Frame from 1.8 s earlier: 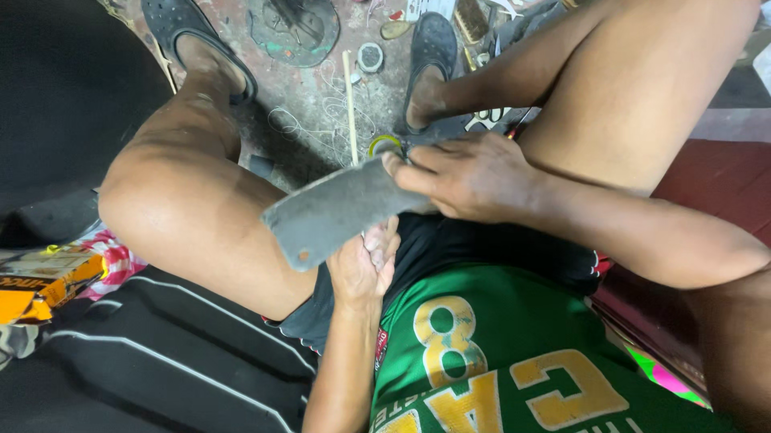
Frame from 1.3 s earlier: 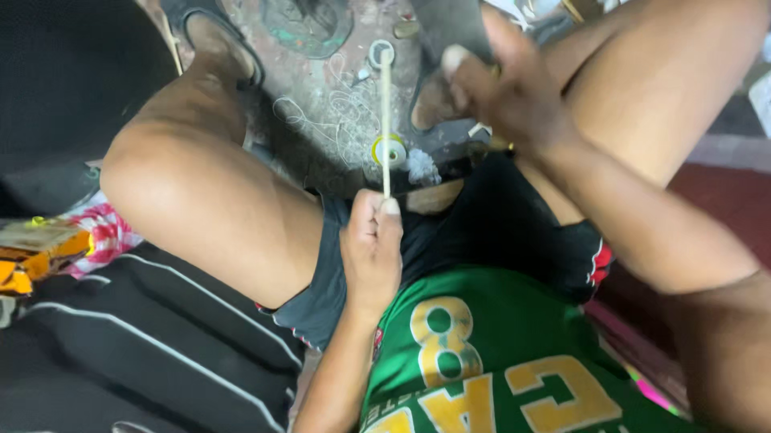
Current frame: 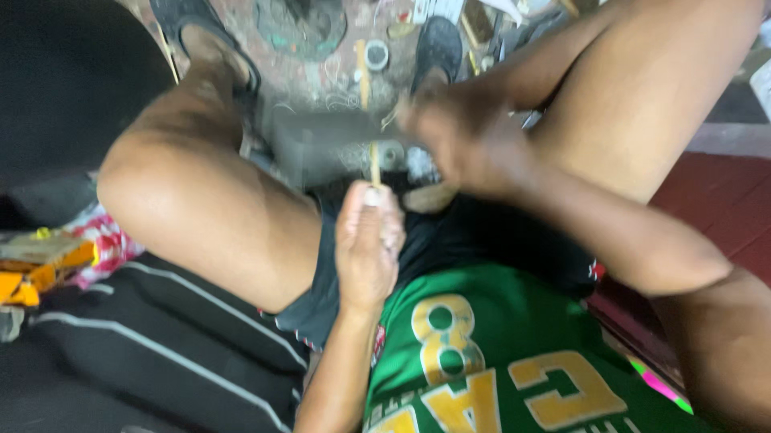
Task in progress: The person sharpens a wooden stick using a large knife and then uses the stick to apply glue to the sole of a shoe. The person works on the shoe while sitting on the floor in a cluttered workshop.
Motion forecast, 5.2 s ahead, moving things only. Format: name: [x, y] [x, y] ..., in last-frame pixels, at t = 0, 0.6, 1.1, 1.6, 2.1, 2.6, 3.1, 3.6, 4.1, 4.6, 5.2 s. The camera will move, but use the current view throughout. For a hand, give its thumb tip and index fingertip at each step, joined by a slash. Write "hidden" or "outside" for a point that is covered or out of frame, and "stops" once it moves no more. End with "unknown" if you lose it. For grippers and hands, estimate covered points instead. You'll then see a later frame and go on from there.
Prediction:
thin wooden stick: [371, 144] [358, 142] [358, 167] [353, 182] [355, 178] [392, 164] [371, 146] [354, 133] [347, 138] [343, 140] [360, 174]
large steel cleaver: [331, 138] [339, 199] [334, 133] [327, 166] [317, 168] [369, 30] [382, 27] [323, 177] [338, 222] [332, 220] [325, 168]
left hand: [375, 200]/[386, 213] [365, 206]/[379, 227] [358, 211]/[373, 232] [355, 218]/[369, 235] [358, 224]/[373, 240] [395, 226]/[404, 234] [377, 208]/[392, 222] [373, 206]/[388, 225] [374, 224]/[379, 212] [367, 222]/[369, 210] [371, 204]/[380, 223]
right hand: [433, 147]/[403, 108] [434, 182]/[393, 147] [426, 153]/[392, 117] [420, 168]/[382, 139] [427, 154]/[385, 119] [387, 94]/[376, 49] [391, 74]/[393, 55] [419, 186]/[381, 143] [428, 200]/[387, 176] [423, 198]/[380, 169] [417, 149]/[385, 131]

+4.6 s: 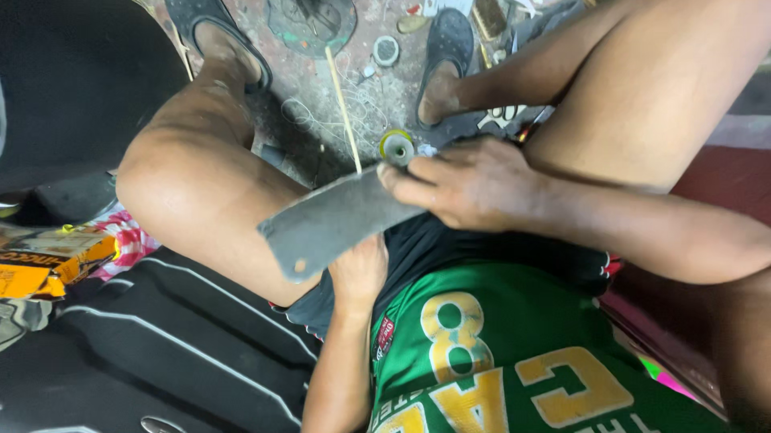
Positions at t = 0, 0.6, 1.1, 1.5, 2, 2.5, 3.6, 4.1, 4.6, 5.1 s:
thin wooden stick: [352, 140] [368, 174] [393, 186] [393, 190] [397, 195] [333, 153] [263, 83] [256, 26] [313, 67] [266, 202]
large steel cleaver: [340, 219] [333, 167] [428, 26] [378, 37] [378, 31] [264, 126] hidden hidden hidden hidden
left hand: [375, 222]/[376, 209] [378, 203]/[387, 223] [388, 241]/[397, 256] [376, 242]/[393, 259] [390, 233]/[405, 242] [334, 189]/[347, 206] [289, 141]/[299, 129] [285, 131]/[308, 117] [314, 181]/[320, 153] [240, 235]/[234, 213]
right hand: [430, 199]/[388, 169] [425, 149]/[393, 131] [435, 73]/[429, 45] [396, 106]/[375, 58] [399, 97]/[377, 54] [374, 149]/[356, 103] [554, 43]/[562, 31] [546, 31]/[552, 13] [501, 25]/outside [305, 167]/[272, 162]

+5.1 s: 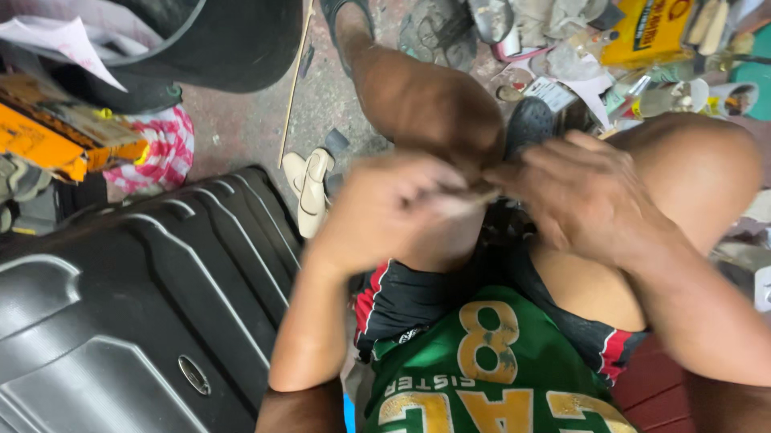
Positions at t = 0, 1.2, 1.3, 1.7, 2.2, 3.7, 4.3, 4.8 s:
thin wooden stick: [472, 192] [590, 102] [644, 96] outside outside outside outside outside
beige shoe with black sole: [313, 192] [289, 166] [323, 203] [467, 189] [479, 171] [477, 187] [488, 188] [489, 173]
left hand: [441, 209]/[443, 188] [160, 38]/outside [192, 48]/outside [406, 22]/outside [435, 9]/outside [471, 37]/[522, 67] [464, 52]/[516, 67] [441, 38]/[493, 49]
right hand: [517, 180]/[492, 162] [586, 89]/[548, 34] [653, 54]/[593, 32] outside outside outside outside/[641, 3] outside

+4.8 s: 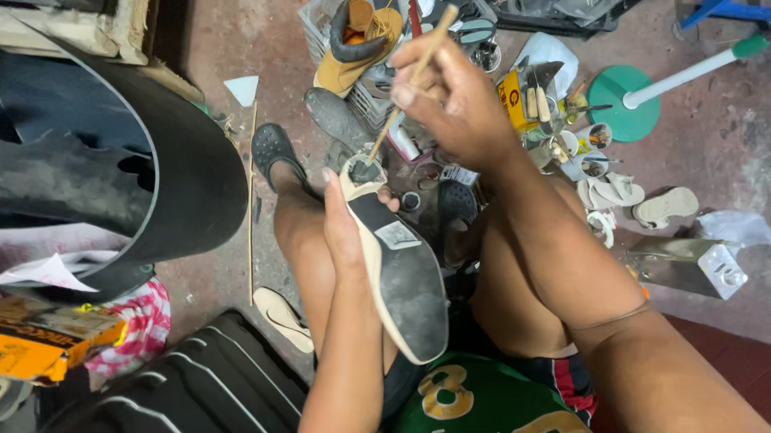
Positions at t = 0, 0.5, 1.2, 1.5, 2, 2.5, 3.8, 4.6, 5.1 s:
thin wooden stick: [410, 87] [408, 86] hidden hidden hidden hidden [342, 108] [336, 115] [332, 119]
large steel cleaver: hidden hidden hidden hidden hidden hidden hidden [476, 255] [512, 228]
beige shoe with black sole: [398, 255] [395, 244] [401, 129] [396, 116] [395, 116] [386, 129] [415, 259] [277, 234] [369, 265]
left hand: [326, 173]/[368, 167] [309, 180]/[337, 167] [216, 196]/[253, 166] [230, 189]/[258, 164] [240, 185]/[261, 165] [244, 182]/[265, 165] [386, 190]/[367, 153] [297, 171]/[269, 155] [379, 191]/[360, 163]
right hand: [403, 94]/[400, 72] [400, 122]/[379, 103] [427, 170]/[411, 134] [404, 139]/[391, 109] [403, 144]/[390, 114] [397, 143]/[384, 115] [428, 304]/[399, 318] [488, 258]/[495, 270] [485, 270]/[507, 258]

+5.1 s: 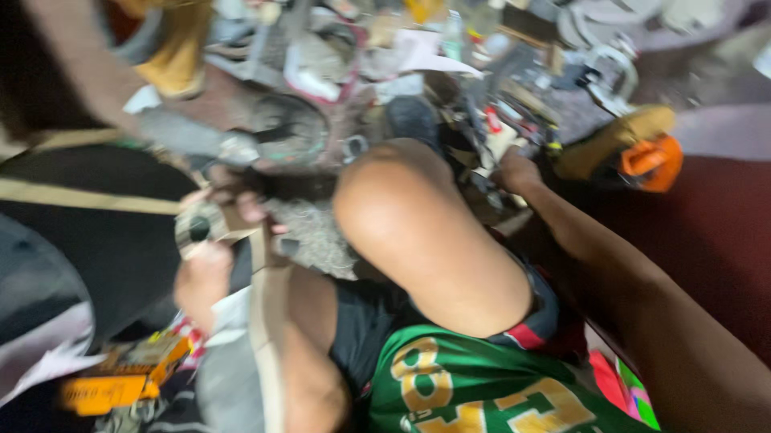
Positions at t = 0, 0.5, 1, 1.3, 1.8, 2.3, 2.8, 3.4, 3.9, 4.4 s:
thin wooden stick: [78, 198] [252, 108] [362, 94] [358, 99] [321, 111] [320, 110] [289, 114] [372, 169] [377, 191] [360, 193]
large steel cleaver: [484, 129] [507, 60] [319, 283] [311, 281] [324, 246] [315, 256] [346, 234] [357, 126] [269, 156] [245, 168]
beige shoe with black sole: [235, 313] [335, 327] [388, 312] [376, 324] [363, 322] [377, 315] [367, 314] [361, 319] [346, 328] [355, 323]
left hand: [197, 237]/[183, 200] [304, 231]/[295, 197] [340, 230]/[330, 190] [332, 233]/[341, 199] [327, 227]/[335, 198] [338, 225]/[339, 196] [334, 235]/[326, 208] [331, 240]/[328, 218] [316, 238]/[325, 214] [323, 232]/[337, 216]
right hand: [491, 174]/[516, 147] [517, 133]/[519, 132] [386, 241]/[342, 224] [385, 231]/[329, 220] [407, 207]/[349, 193] [384, 224]/[342, 204] [401, 226]/[374, 207] [326, 211]/[335, 210] [313, 226]/[310, 188] [303, 225]/[304, 186]

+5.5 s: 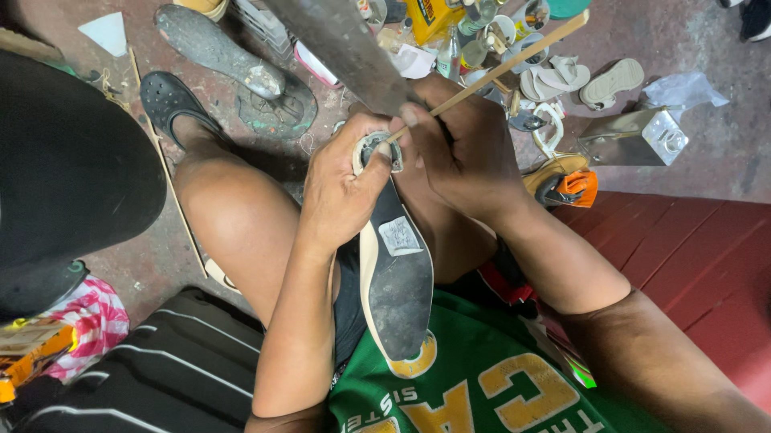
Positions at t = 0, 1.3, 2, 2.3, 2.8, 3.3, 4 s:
thin wooden stick: [485, 79] [474, 115] [481, 70] [492, 76] [512, 83] [500, 131] [480, 145]
large steel cleaver: [347, 51] [315, 59] [408, 42] [406, 46] [386, 47] [359, 47] [333, 58]
beige shoe with black sole: [396, 247] [400, 249] [368, 254] [351, 259] [323, 263] [387, 228] [407, 209]
left hand: [386, 149]/[394, 135] [379, 151]/[382, 139] [355, 171]/[375, 154] [332, 175]/[360, 156] [290, 144]/[346, 146] [313, 135]/[353, 129] [337, 125]/[356, 115]
right hand: [412, 107]/[414, 124] [398, 132]/[395, 111] [456, 79]/[426, 80] [449, 88]/[441, 111] [433, 109]/[436, 124] [418, 138]/[421, 118] [408, 137]/[405, 94]

